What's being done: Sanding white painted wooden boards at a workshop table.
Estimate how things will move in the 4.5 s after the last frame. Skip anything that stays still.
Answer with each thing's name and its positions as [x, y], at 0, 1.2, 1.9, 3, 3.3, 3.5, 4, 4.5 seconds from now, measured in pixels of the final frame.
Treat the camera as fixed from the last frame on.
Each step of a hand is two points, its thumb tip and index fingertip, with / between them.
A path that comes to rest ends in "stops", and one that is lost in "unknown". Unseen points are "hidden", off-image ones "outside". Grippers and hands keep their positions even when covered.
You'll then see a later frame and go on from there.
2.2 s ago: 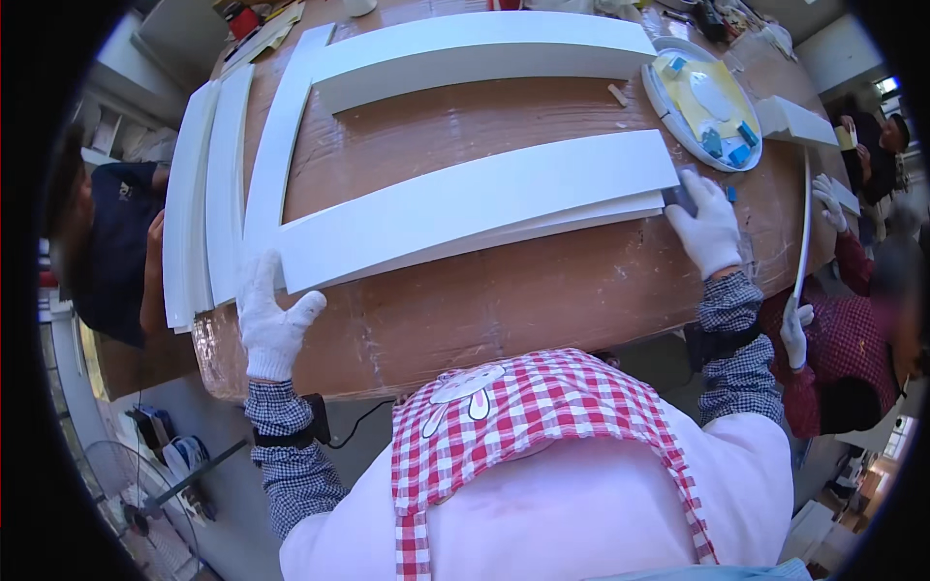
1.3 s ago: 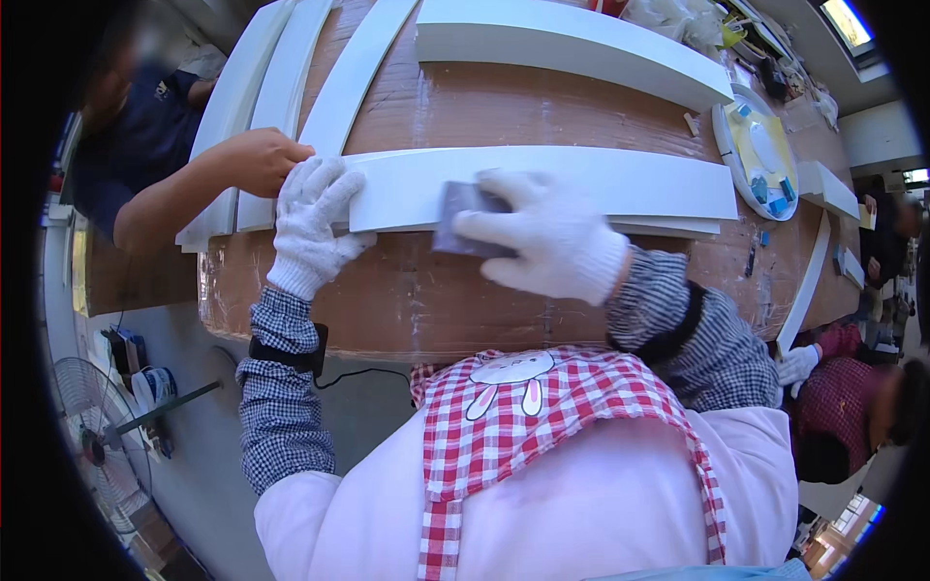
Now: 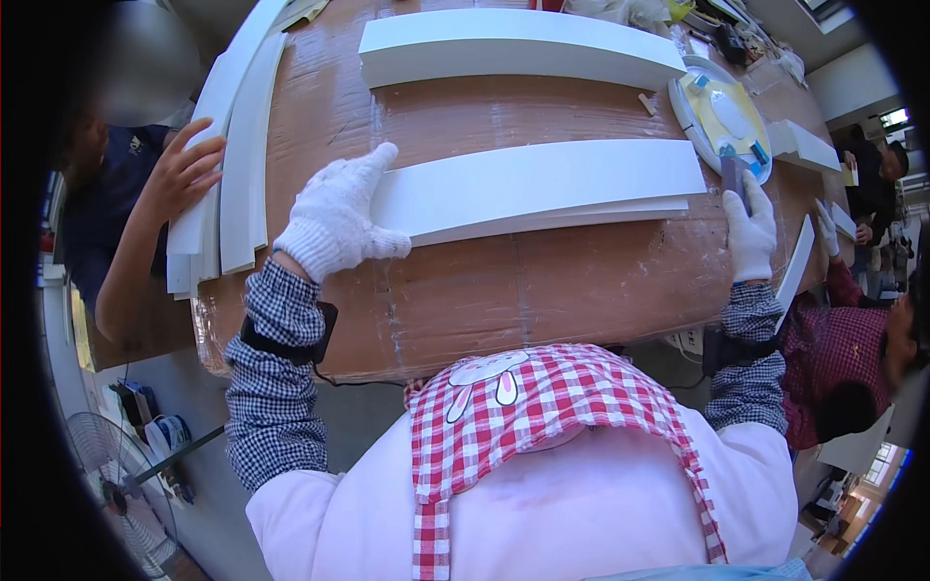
grey-blue sanding sponge: [734, 176] [752, 193] [491, 159] [705, 191] [701, 222] stops
small blue applicator block: [728, 151] [728, 151] [728, 151] [728, 151] [728, 151] [730, 154] [725, 189] [716, 197]
white painted board: [545, 179] [558, 191] [506, 189] [562, 179] [591, 178] stops
left hand: [396, 223]/[375, 139] [411, 249]/[399, 203] [534, 259]/[546, 229] [404, 241]/[377, 168] [459, 238]/[454, 160] stops
right hand: [729, 194]/[746, 175] [744, 200]/[762, 187] [514, 180]/[487, 146] [691, 219]/[703, 187] [716, 199]/[738, 176] [711, 163]/[726, 153] [727, 193]/[727, 173] [723, 199]/[723, 180]

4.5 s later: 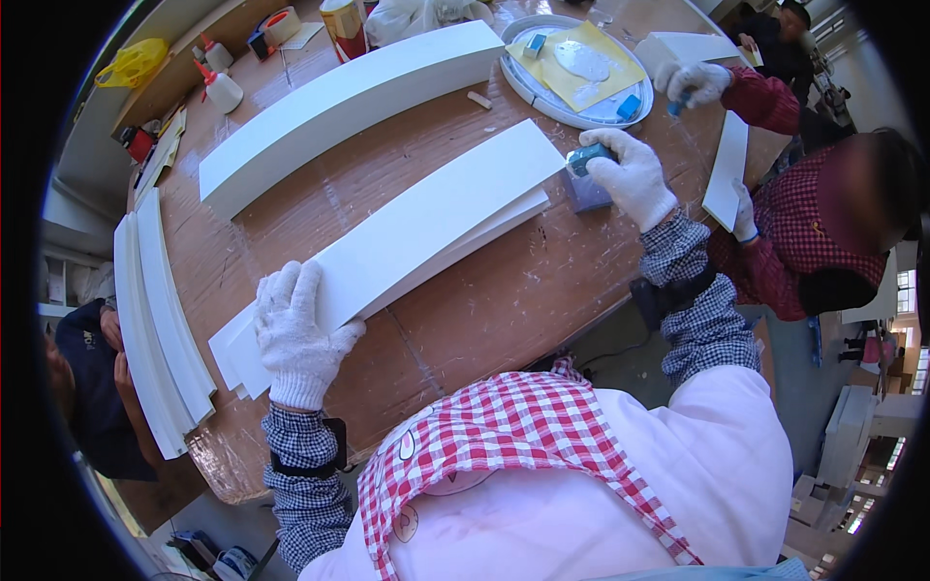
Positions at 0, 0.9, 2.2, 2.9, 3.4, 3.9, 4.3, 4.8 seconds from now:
grey-blue sanding sponge: [587, 193] [587, 193] [584, 177] [453, 164] [462, 173] [516, 147] [480, 169] [297, 334]
small blue applicator block: [586, 160] [587, 171] [595, 101] stops
white painted board: [436, 215] [156, 205] [202, 266] stops
white painted board: hidden [377, 256] [382, 255] [346, 279] [346, 279] [358, 269] [373, 268] [415, 249]
left hand: [347, 329]/[306, 267] [186, 283]/[156, 278] [261, 368]/[222, 359] [241, 379]/[208, 366] [236, 336]/[208, 333] [228, 357]/[253, 354] [290, 359]/[288, 345] [317, 369]/[259, 336]
right hand: [594, 157]/[588, 135] [601, 178]/[588, 149] [581, 192]/[605, 151] [476, 187]/[467, 128] [482, 200]/[475, 139] [529, 172]/[530, 120] [489, 188]/[490, 134] [322, 353]/[284, 329]

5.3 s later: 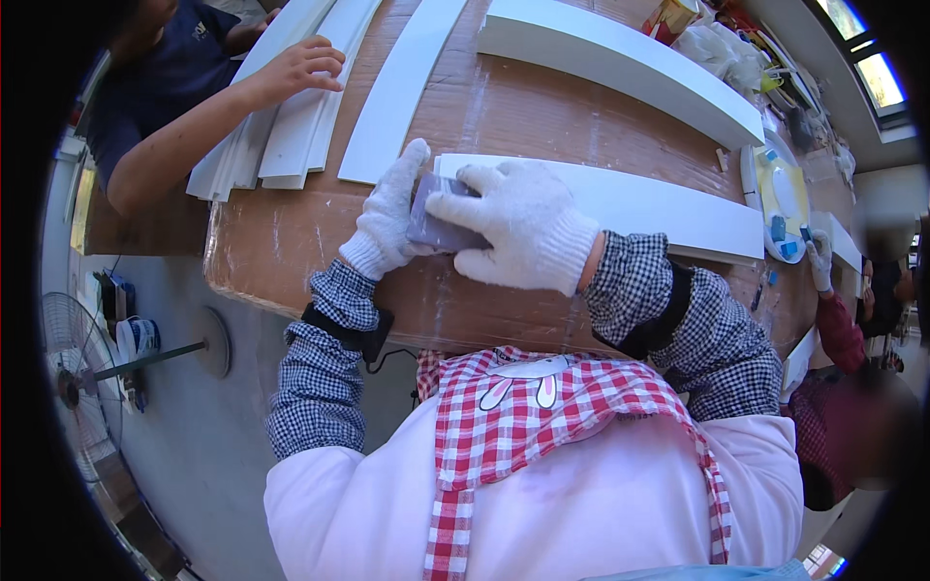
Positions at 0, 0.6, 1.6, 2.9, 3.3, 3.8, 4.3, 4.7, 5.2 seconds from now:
grey-blue sanding sponge: [442, 214] [529, 208] [719, 221] [746, 296] [764, 294] [760, 234] [772, 262] [753, 252] [726, 205]
white painted board: [618, 203] [624, 208] [603, 206] [651, 209] [662, 222] [649, 222] [654, 220] [654, 218] [636, 200]
left hand: [458, 241]/[424, 145] [446, 242]/[441, 147] [448, 235]/[435, 143] [506, 227]/[521, 135] [496, 189]/[514, 146] [528, 244]/[536, 173] [525, 241]/[536, 164] [537, 240]/[538, 163] [527, 228]/[522, 142]
right hand: [475, 239]/[454, 194] [550, 245]/[541, 192] [717, 244]/[733, 205] [734, 307]/[759, 298] [752, 303]/[775, 292] [751, 246]/[774, 228] [759, 270]/[778, 261] [745, 274]/[765, 248] [698, 221]/[717, 204]

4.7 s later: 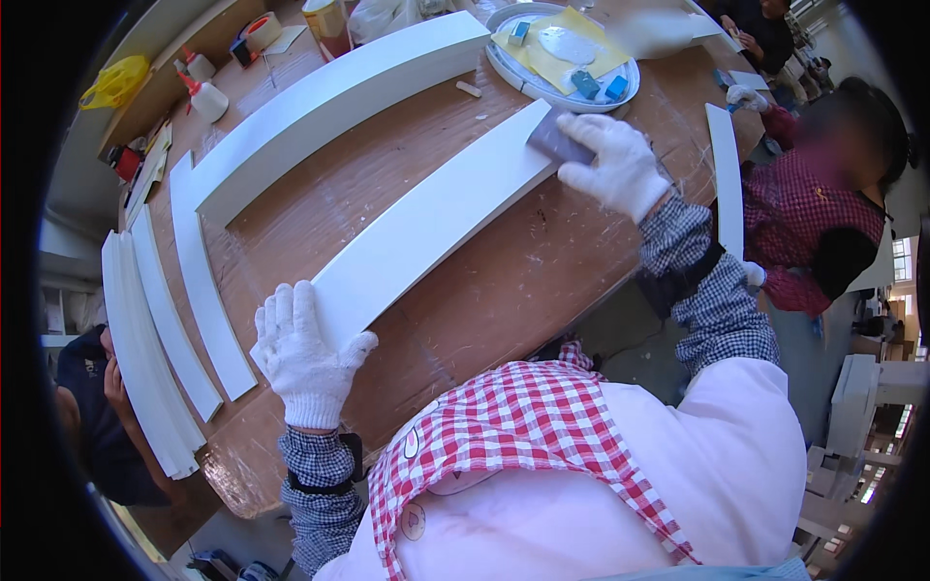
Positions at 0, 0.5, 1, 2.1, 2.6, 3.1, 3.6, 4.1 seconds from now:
grey-blue sanding sponge: [557, 138] [484, 132] [487, 116] [291, 382] [631, 137] [564, 202] [560, 206] [499, 145]
white painted board: [429, 221] [415, 213] [378, 238] [386, 254] [386, 254] [379, 255] [173, 260] [191, 293]
white painted board: hidden hidden hidden hidden hidden hidden [405, 238] [387, 252]
left hand: [362, 336]/[301, 292] [347, 336]/[286, 281] [373, 356]/[347, 306] [277, 425]/[258, 410] [286, 350]/[219, 326] [357, 331]/[314, 263] [220, 326]/[174, 327] [288, 380]/[262, 361]
right hand: [566, 167]/[566, 121] [468, 179]/[476, 141] [471, 155]/[483, 126] [329, 376]/[286, 368] [621, 155]/[632, 120] [563, 236]/[575, 187] [564, 237]/[574, 188] [506, 164]/[507, 115]

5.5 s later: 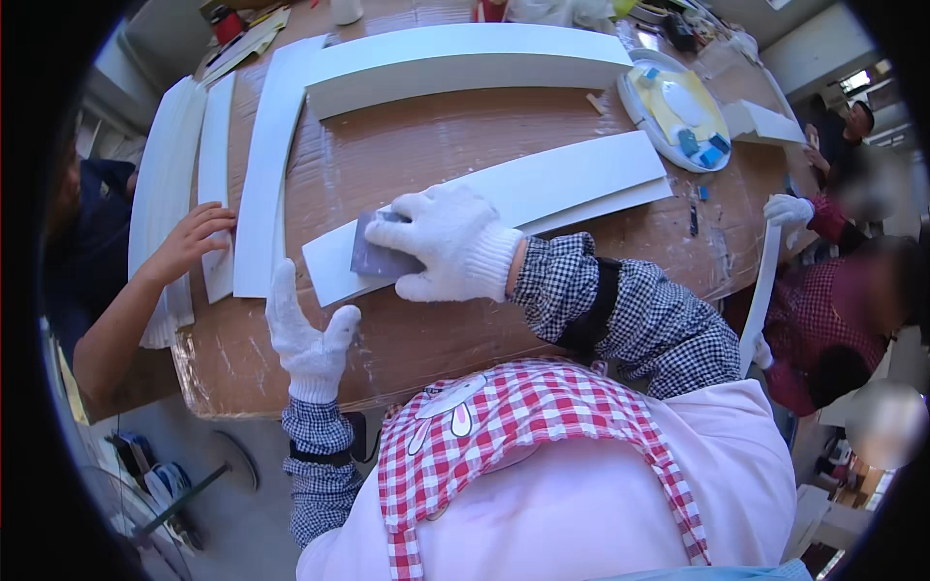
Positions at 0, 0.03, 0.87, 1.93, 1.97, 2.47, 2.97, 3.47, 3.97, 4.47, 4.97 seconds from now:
grey-blue sanding sponge: [382, 245] [404, 228] [639, 170] [703, 179] [696, 182] [589, 166] [636, 132] [500, 188] [303, 310] [346, 223] [319, 276]
white painted board: [501, 192] [504, 189] [518, 189] [524, 187] [521, 188] [502, 202] [515, 197] [475, 209] [479, 205] [466, 210] [479, 206]
left hand: [352, 295]/[295, 255] [360, 292]/[301, 245] [437, 263]/[406, 186] [378, 254]/[386, 215] [386, 257]/[392, 217] [429, 274]/[392, 201] [443, 273]/[402, 202] [466, 299]/[466, 266] [461, 307]/[465, 274] [341, 304]/[314, 288] [356, 299]/[311, 249]
right hand: [413, 279]/[386, 233] [424, 266]/[401, 218] [618, 204]/[631, 164] [675, 205]/[698, 174] [661, 211]/[687, 175] [573, 198]/[588, 158] [630, 156]/[639, 125] [522, 223]/[512, 167] [343, 304]/[310, 288] [392, 227]/[362, 188] [380, 297]/[331, 269]

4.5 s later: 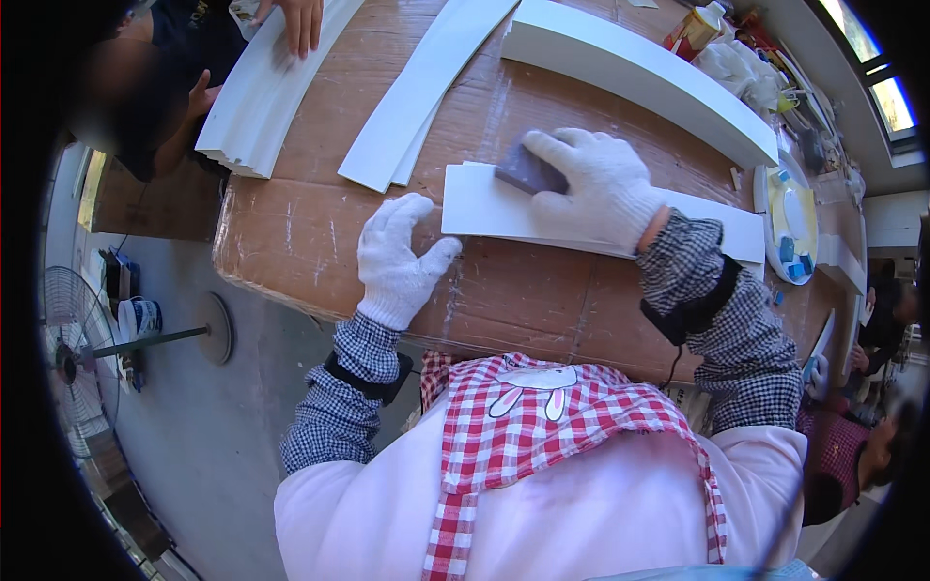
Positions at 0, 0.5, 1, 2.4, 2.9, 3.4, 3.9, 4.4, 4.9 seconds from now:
grey-blue sanding sponge: [529, 166] [485, 200] [767, 264] [772, 281] stops
small blue applicator block: [786, 250] [786, 250] [786, 250] [452, 252] [382, 243] [380, 246] [383, 253] [383, 247] [390, 242]
white painted board: [618, 212] [630, 215] [638, 218] [647, 219] [615, 214] stops
left hand: [452, 238]/[435, 209] [461, 240]/[446, 171] [457, 243]/[434, 174] [432, 236]/[481, 218] [410, 251]/[379, 224] [407, 250]/[384, 225] [416, 263]/[397, 231] [412, 259]/[399, 226] [415, 252]/[399, 223]
right hand: [544, 193]/[530, 142] [509, 249]/[475, 200] [745, 272]/[769, 255] [522, 305]/[498, 275] [564, 205]/[561, 176] stops

